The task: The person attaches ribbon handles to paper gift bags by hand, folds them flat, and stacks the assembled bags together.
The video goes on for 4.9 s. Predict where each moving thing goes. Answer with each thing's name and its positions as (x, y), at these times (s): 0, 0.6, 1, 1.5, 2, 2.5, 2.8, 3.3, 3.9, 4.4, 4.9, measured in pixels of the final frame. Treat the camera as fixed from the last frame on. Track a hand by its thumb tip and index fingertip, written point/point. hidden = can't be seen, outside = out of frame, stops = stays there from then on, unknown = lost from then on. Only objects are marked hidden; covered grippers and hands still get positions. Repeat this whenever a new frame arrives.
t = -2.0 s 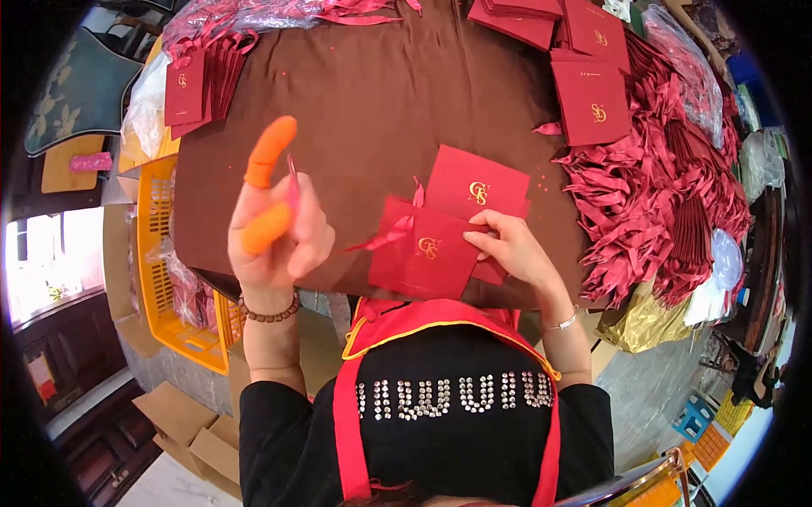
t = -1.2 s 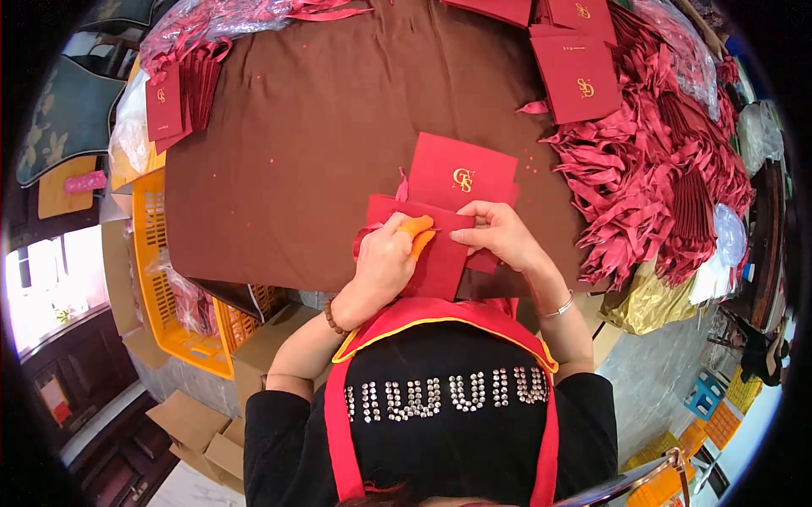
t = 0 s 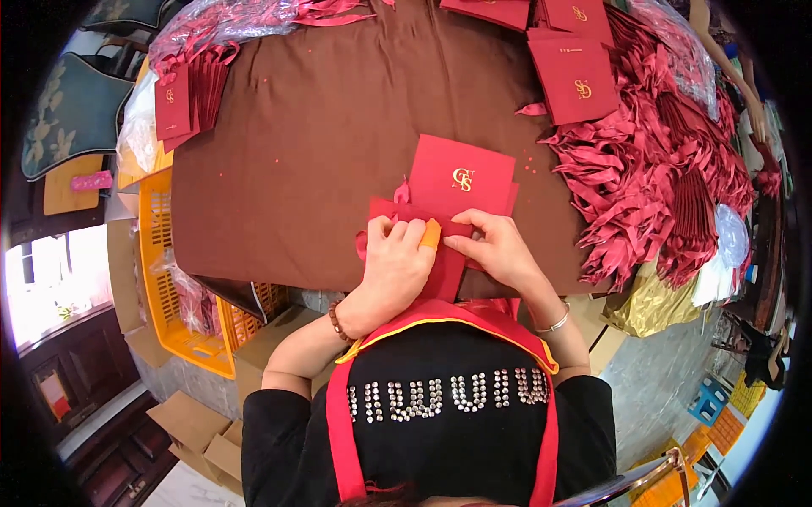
red paper gift bag: (434, 256) (427, 265) (410, 270) (412, 268) (400, 266) (394, 267) (395, 264) (437, 214) (430, 232) (461, 215) (461, 215)
pink ribbon handle: (363, 241) (425, 236) (406, 275) (409, 276) (392, 284) (388, 269) (395, 163) (407, 123) (432, 163) stops
pink ribbon handle: hidden hidden hidden hidden hidden hidden hidden hidden hidden (516, 218) (407, 247)
left hand: (424, 251)/(428, 236) (428, 242)/(420, 222) (414, 233)/(414, 230) (424, 233)/(418, 233) (388, 175)/(397, 174) (427, 158)/(421, 172) (380, 103)/(388, 92) (396, 191)/(393, 162) (386, 220)/(373, 174) (414, 230)/(423, 207) (400, 213)/(410, 186)
right hand: (449, 241)/(451, 227) (450, 249)/(448, 233) (443, 255)/(439, 242) (445, 253)/(442, 240) (443, 259)/(440, 246) (433, 262)/(429, 242) (443, 258)/(440, 240) (478, 203)/(488, 176) (588, 201)/(595, 190) (508, 239)/(506, 238) (402, 259)/(406, 262)

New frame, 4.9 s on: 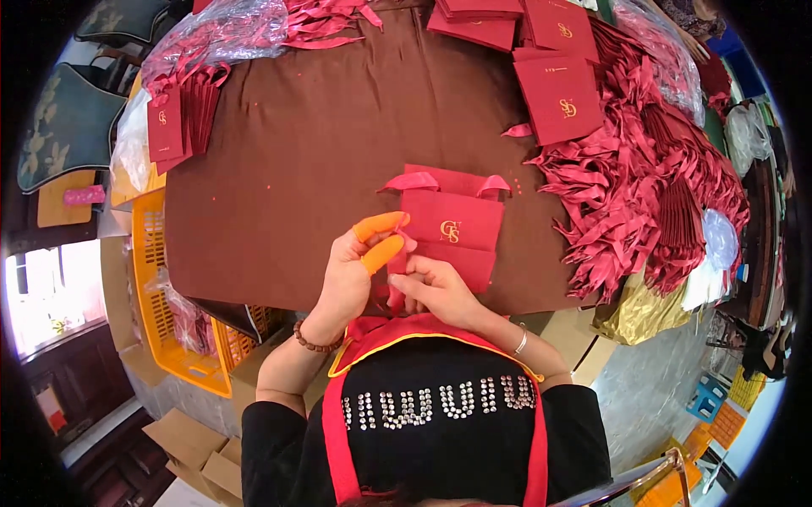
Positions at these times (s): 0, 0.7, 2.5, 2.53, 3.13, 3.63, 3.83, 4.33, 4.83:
red paper gift bag: (449, 240) (441, 272) (443, 281) (442, 281) (436, 290) (428, 291) (428, 291) (433, 279) (444, 275)
pink ribbon handle: (416, 181) (416, 181) (416, 181) (416, 181) (477, 222) (471, 228) (470, 227) (407, 215) (424, 220)
pink ribbon handle: (397, 273) (373, 310) (382, 321) (381, 321) (401, 290) (398, 298) (399, 300) (401, 285) (400, 283)
left hand: (390, 240)/(399, 213) (401, 244)/(405, 232) (418, 259)/(420, 249) (416, 260)/(419, 249) (418, 256)/(425, 250) (419, 266)/(419, 270) (417, 277)/(418, 274) (393, 193)/(398, 183) (383, 264)/(376, 214)
right hand: (392, 283)/(397, 286) (439, 238)/(442, 224) (442, 248)/(436, 237) (443, 248)/(436, 237) (439, 268)/(442, 256) (434, 283)/(437, 276) (434, 286)/(436, 276) (439, 244)/(432, 229) (415, 274)/(407, 266)

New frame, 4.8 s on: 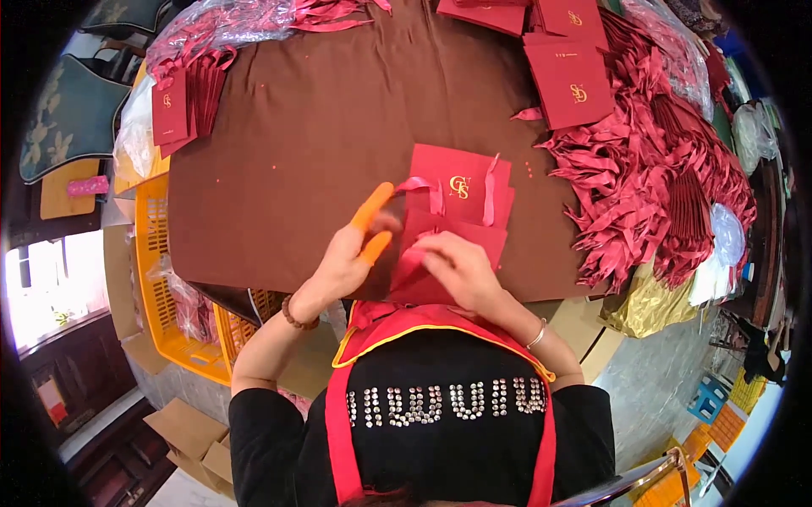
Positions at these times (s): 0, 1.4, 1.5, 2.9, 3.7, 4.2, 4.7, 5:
red paper gift bag: (454, 256) (441, 264) (442, 264) (450, 264) (455, 267) (452, 271) (428, 279) (428, 280)
pink ribbon handle: (424, 186) (424, 186) (424, 186) (424, 186) (424, 186) (438, 185) (483, 218) (488, 223)
pink ribbon handle: (409, 264) (403, 257) (404, 257) (372, 258) (378, 262) (380, 268) (423, 298) (412, 296)
left hand: (390, 244)/(385, 193) (397, 182)/(419, 189) (401, 183)/(424, 187) (440, 244)/(447, 233) (439, 252)/(448, 243) (453, 263)/(460, 242) (439, 243)/(442, 236) (444, 247)/(447, 242)
right hand: (424, 254)/(415, 246) (475, 253)/(480, 229) (475, 255)/(480, 231) (477, 244)/(473, 243) (476, 246)/(471, 246) (474, 258)/(470, 249) (457, 276)/(465, 260) (452, 276)/(465, 267)

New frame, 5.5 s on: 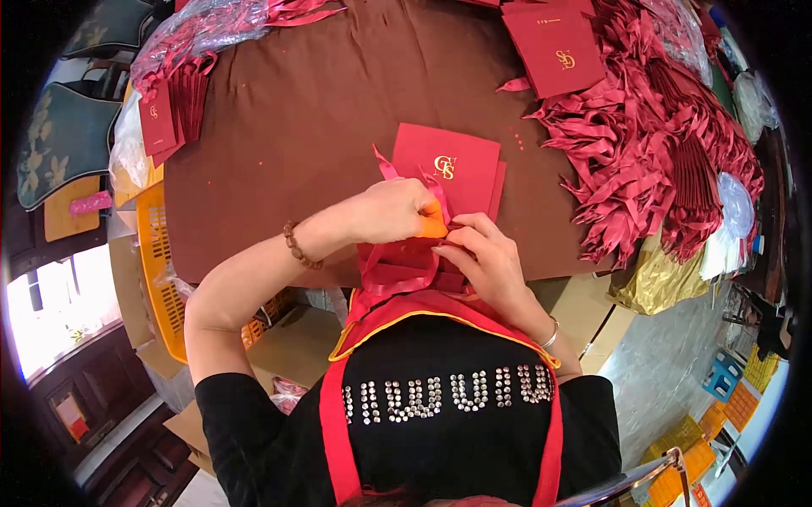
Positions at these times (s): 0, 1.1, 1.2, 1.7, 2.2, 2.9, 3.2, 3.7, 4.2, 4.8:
red paper gift bag: (411, 264) (411, 258) (409, 257) (409, 255) (410, 258) (419, 208) (420, 220) (370, 200) (140, 113) (186, 103)
pink ribbon handle: (434, 190) (453, 193) (447, 196) (443, 191) (445, 178) (436, 126) (427, 144) (395, 126) hidden hidden
pink ribbon handle: (396, 281) (400, 274) (395, 273) (394, 271) (394, 273) (448, 176) (439, 186) (394, 157) hidden hidden
stack of red gift bags with handles: (171, 114) (171, 114) (171, 114) (171, 114) (171, 114) (171, 114) (171, 114) (171, 114) (171, 114) (199, 103)
left hand: (428, 231)/(424, 229) (432, 179)/(431, 181) (414, 145)/(419, 153) (410, 198)/(416, 186) (437, 196)/(424, 198) (346, 139)/(360, 116) (377, 216)/(382, 175) (331, 225)/(331, 178) (139, 150)/(132, 124) (176, 108)/(164, 116)
right hand: (445, 251)/(451, 239) (446, 245)/(450, 236) (447, 244)/(451, 236) (443, 242)/(445, 232) (442, 251)/(441, 226) (455, 225)/(470, 188) (456, 193)/(478, 166) (445, 161)/(453, 138) (466, 148)/(465, 142) (310, 133)/(313, 125)

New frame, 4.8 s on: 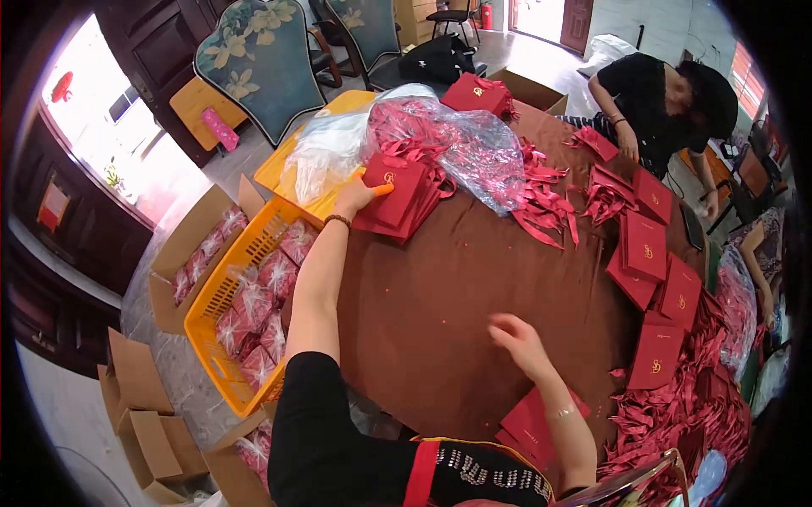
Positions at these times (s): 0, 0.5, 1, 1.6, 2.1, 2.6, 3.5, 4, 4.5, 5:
red paper gift bag: (391, 190) (409, 202) hidden hidden hidden hidden hidden hidden hidden hidden
stack of red gift bags with handles: (401, 203) (411, 215) (451, 246) (461, 262) (474, 267) (501, 271) stops
left hand: (384, 188)/(363, 177) (399, 210)/(374, 198) (385, 242)/(396, 231) (379, 221)/(401, 206) (459, 277)/(454, 213) (480, 293)/(479, 225) (474, 296)/(446, 224) (464, 314)/(461, 288) (470, 312)/(475, 283) (486, 297)/(492, 276)
right hand: (489, 330)/(488, 321) (405, 214)/(426, 214) (484, 259)/(480, 209) (474, 285)/(469, 218) (470, 287)/(464, 209) (567, 258)/(563, 238) (559, 255)/(543, 239) (540, 256)/(535, 242) stops

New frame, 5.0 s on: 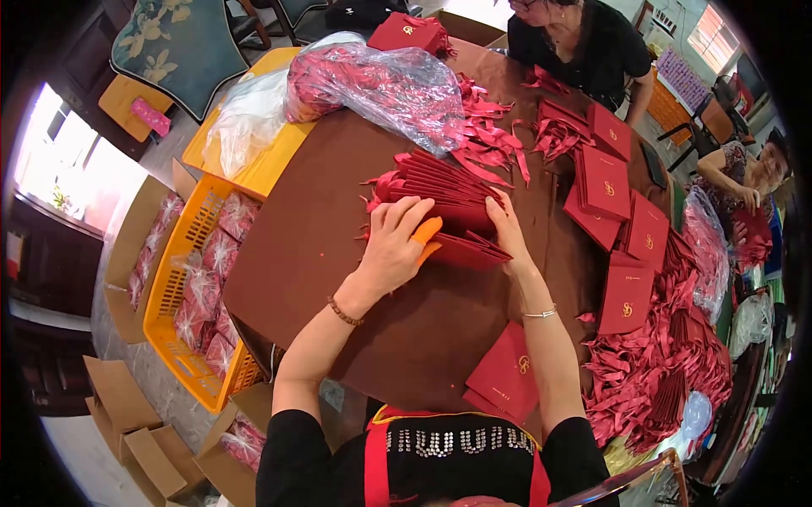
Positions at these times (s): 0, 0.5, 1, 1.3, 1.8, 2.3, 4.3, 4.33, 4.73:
left hand: (433, 246)/(436, 223) (433, 249)/(441, 223) (420, 242)/(427, 224) (415, 230)/(426, 201) (427, 261)/(437, 233) (428, 240)/(436, 208) (419, 211)/(412, 140) (417, 211)/(412, 139) (419, 193)/(405, 141)
right hand: (488, 199)/(481, 188) (477, 204)/(482, 184) (479, 201)/(485, 185) (481, 198)/(480, 189) (490, 186)/(482, 186) (487, 190)/(482, 188) (477, 193)/(464, 190) (477, 194)/(463, 190) (452, 243)/(481, 190)

